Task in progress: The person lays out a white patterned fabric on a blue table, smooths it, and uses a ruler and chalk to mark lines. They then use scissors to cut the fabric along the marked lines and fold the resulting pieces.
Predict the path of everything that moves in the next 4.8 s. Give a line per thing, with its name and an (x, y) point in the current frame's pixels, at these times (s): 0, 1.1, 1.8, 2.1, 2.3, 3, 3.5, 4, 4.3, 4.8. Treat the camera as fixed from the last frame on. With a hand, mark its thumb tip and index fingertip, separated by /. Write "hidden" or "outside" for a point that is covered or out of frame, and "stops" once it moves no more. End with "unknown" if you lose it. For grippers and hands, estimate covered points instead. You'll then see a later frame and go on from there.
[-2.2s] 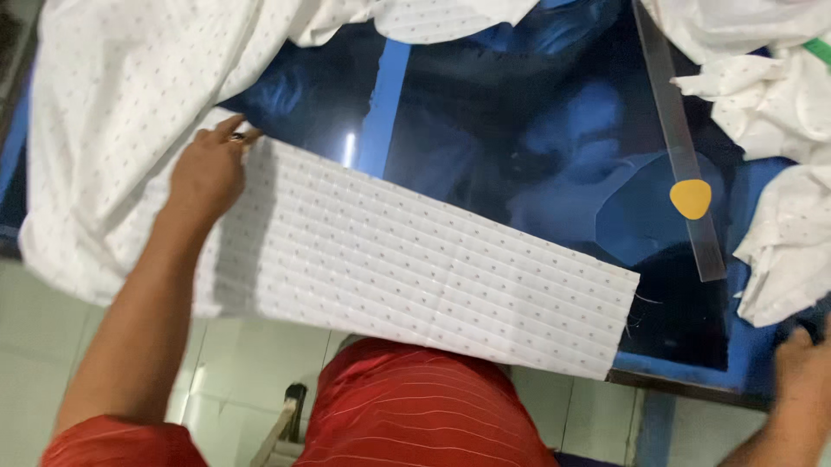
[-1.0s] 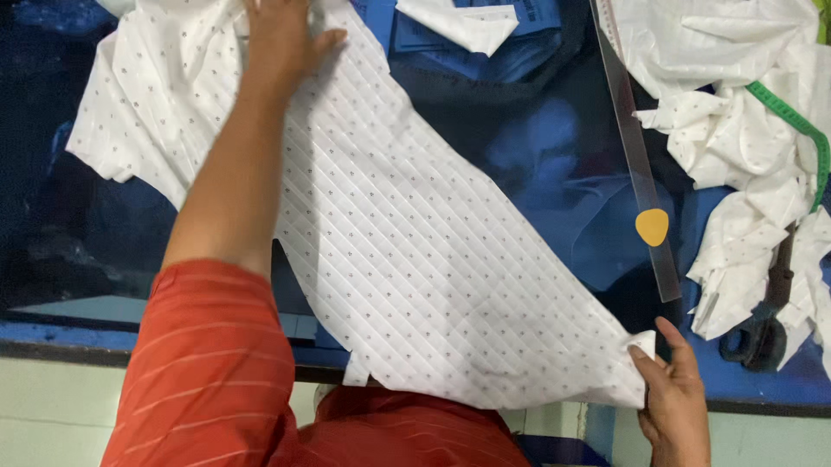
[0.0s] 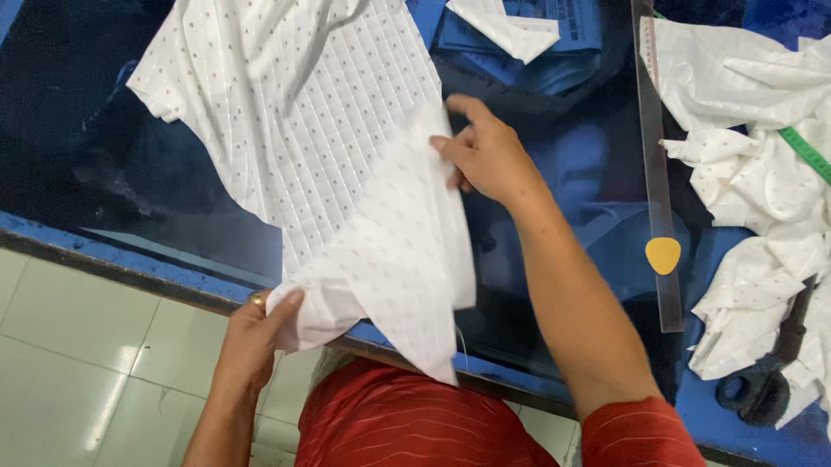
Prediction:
white patterned fabric: (338, 169) (336, 166) (402, 148) (439, 143) (433, 120) (444, 128) (435, 139) (431, 143) (433, 140) (446, 137)
left hand: (301, 306)/(305, 308) (171, 144)/(138, 130) (444, 88)/(427, 60) (488, 84)/(476, 39) (457, 56)/(436, 19) (380, 197)/(372, 162) (347, 279)/(329, 268) (227, 194)/(225, 180) (360, 150)/(362, 125) (395, 140)/(392, 126)
right hand: (443, 152)/(450, 132) (479, 268)/(491, 263) (471, 353)/(478, 360) (547, 232)/(553, 229) (472, 134)/(474, 104) (515, 241)/(535, 214) (461, 266)/(507, 232) (426, 260)/(461, 217) (417, 252)/(453, 208) (412, 256)/(442, 213)

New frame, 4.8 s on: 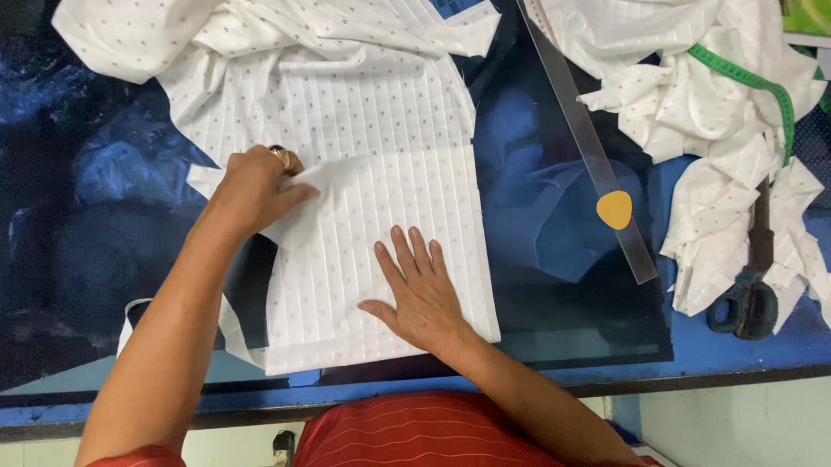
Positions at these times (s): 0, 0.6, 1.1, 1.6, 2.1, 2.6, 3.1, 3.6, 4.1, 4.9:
white patterned fabric: (357, 175) (354, 178) (350, 164) (363, 156) (375, 190) (361, 182) (367, 175) (360, 157) (368, 163) (378, 165)
left hand: (308, 195)/(300, 180) (283, 188)/(265, 177) (287, 134)/(258, 101) (358, 242)/(342, 197) (328, 356)/(315, 309) (301, 350)/(313, 337) (321, 362)/(317, 329) (312, 139)/(305, 104) (315, 137)/(302, 103) (338, 175)/(333, 168)
right hand: (361, 310)/(380, 252) (391, 264)/(403, 215) (416, 132)/(435, 90) (421, 214)/(432, 172) (421, 308)/(446, 256) (475, 344)/(501, 335) (487, 306)/(511, 278) (453, 88)/(450, 73) (498, 96)/(505, 92) (496, 165)/(496, 159)

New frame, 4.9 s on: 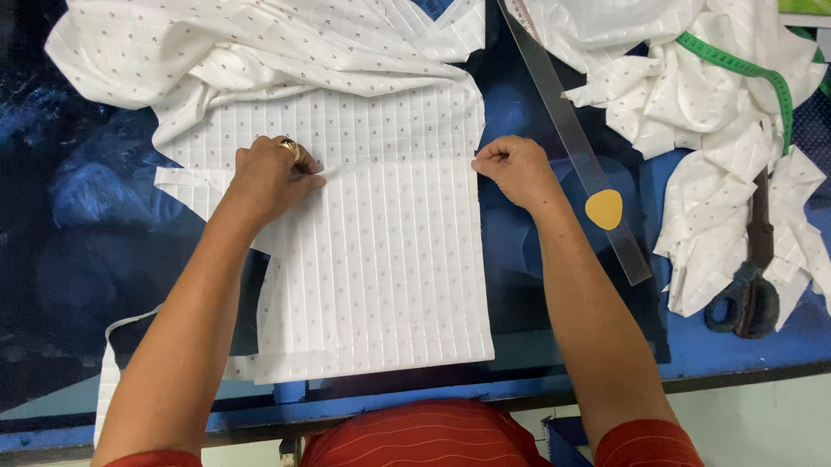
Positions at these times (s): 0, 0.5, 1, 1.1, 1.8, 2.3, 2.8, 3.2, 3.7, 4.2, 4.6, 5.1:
clear plastic ruler: (571, 136) (571, 136) (571, 136) (571, 136) (571, 136) (571, 136) (571, 136) (577, 131) (576, 238) (535, 366) (478, 400) (488, 394)
yellow tailor's chalk: (604, 209) (604, 209) (604, 209) (604, 209) (604, 209) (604, 209) (609, 202) (615, 208) (640, 368) outside outside (512, 439)
left hand: (317, 186)/(313, 180) (316, 180)/(314, 170) (353, 173)/(347, 135) (325, 161)/(308, 120) (366, 348)/(362, 302) (369, 353)/(360, 305) (417, 268)/(422, 240) (406, 226)/(395, 194) (466, 249)/(447, 194) (389, 296)/(395, 272) (459, 252)/(455, 206) (469, 264)/(469, 211)
right hand: (479, 170)/(479, 163) (479, 170)/(480, 161) (405, 191)/(427, 149) (403, 191)/(428, 149) (417, 327)/(444, 273) (428, 325)/(454, 273) (593, 215)/(637, 197) (607, 213)/(623, 211) (645, 374)/(649, 363) outside outside (518, 442)/(513, 437)

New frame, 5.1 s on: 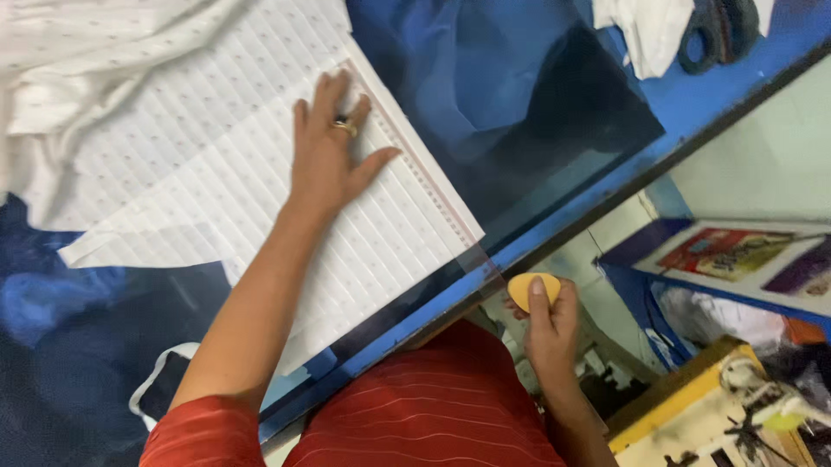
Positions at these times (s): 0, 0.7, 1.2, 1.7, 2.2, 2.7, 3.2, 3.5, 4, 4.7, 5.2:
clear plastic ruler: (487, 266) (481, 273) (481, 277) (467, 254) (456, 237) (458, 241) (469, 265) (420, 306) (409, 320) (396, 313) (400, 318)
yellow tailor's chalk: (534, 291) (535, 298) (574, 270) (356, 43) (360, 44) (348, 57) (539, 259) (477, 325) (463, 335) (459, 327) (287, 107)
left hand: (396, 157)/(365, 103) (396, 155)/(363, 111) (399, 159)/(365, 115) (399, 163)/(372, 118) (398, 157)/(372, 119) (399, 158)/(372, 120) (396, 162)/(366, 119) (352, 204)/(317, 151) (339, 220)/(302, 164) (335, 215)/(292, 164) (337, 214)/(299, 163)
right hand: (538, 291)/(536, 289) (540, 298)/(533, 297) (574, 262)/(569, 265) (357, 56)/(352, 50) (357, 55)/(349, 53) (358, 58)/(353, 60) (535, 269)/(539, 265) (476, 336)/(472, 323) (461, 345)/(461, 332) (462, 335)/(463, 317) (292, 121)/(298, 118)

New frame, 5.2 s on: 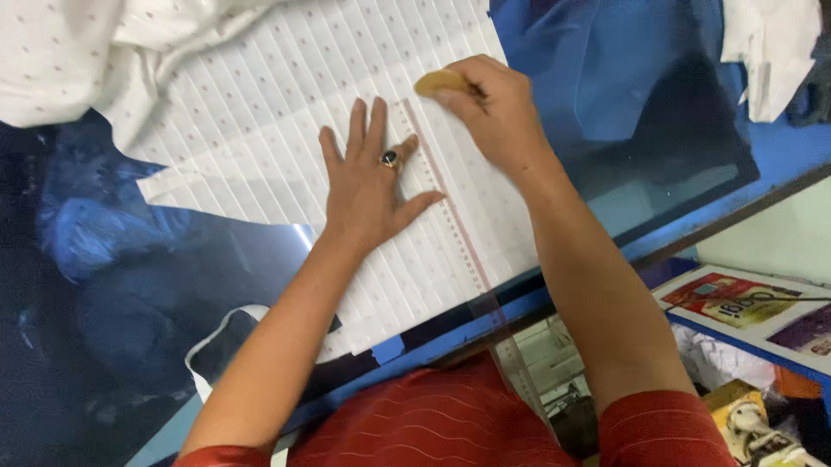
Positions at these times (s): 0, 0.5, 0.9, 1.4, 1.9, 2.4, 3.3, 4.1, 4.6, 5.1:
clear plastic ruler: (491, 318) (484, 308) (494, 319) (436, 204) (325, 162) (332, 151) (334, 153) (349, 154) (187, 165) (225, 211)
yellow tailor's chalk: (441, 83) (427, 94) (562, 347) (562, 149) (512, 114) (511, 112) (395, 90) (525, 12) (496, 212) (538, 199)
left hand: (443, 201)/(413, 141) (442, 201)/(415, 143) (436, 200)/(413, 147) (401, 232)/(389, 205) (311, 194)/(296, 166) (300, 190)/(302, 175) (451, 161)/(424, 136) (405, 141)/(387, 125) (55, 117)/(33, 97) (301, 158)/(266, 185)
right hand: (442, 98)/(443, 96) (432, 101)/(444, 94) (567, 351)/(556, 351) (562, 169)/(569, 170) (509, 124)/(506, 105) (506, 121)/(504, 109) (396, 97)/(397, 91) (532, 18)/(540, 15) (509, 222)/(493, 216) (547, 203)/(534, 216)

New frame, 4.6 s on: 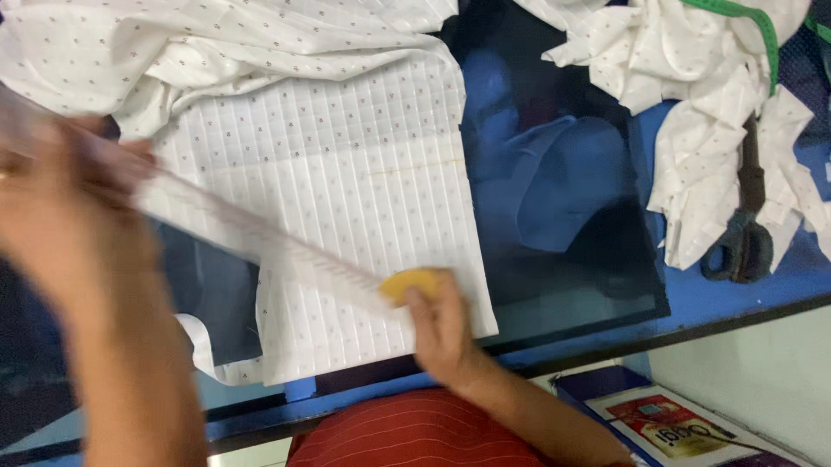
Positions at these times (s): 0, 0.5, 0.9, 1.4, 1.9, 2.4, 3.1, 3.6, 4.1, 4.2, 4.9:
clear plastic ruler: (149, 188) (181, 227) (188, 210) (183, 201) (182, 200) (184, 201) (225, 344) (245, 388) (231, 402) (220, 400) (219, 388)
yellow tailor's chalk: (410, 285) (455, 283) (444, 281) (394, 178) (389, 182) (383, 166) (549, 339) (448, 379) (449, 379) (446, 384) (376, 376)
left hand: (60, 127)/(50, 109) (263, 198)/(227, 214) (280, 189)/(242, 196) (277, 184)/(245, 181) (276, 181)/(244, 179) (271, 179)/(240, 176) (279, 327)/(252, 327) (309, 371)/(279, 375) (311, 369)/(289, 366) stops
right hand: (417, 296)/(410, 287) (459, 288)/(451, 296) (446, 285)/(439, 291) (393, 191)/(403, 205) (389, 194)/(400, 209) (387, 186)/(395, 190) (537, 347)/(535, 343) (444, 396)/(453, 373) (444, 394)/(451, 375) (439, 398)/(447, 381) (369, 386)/(379, 402)

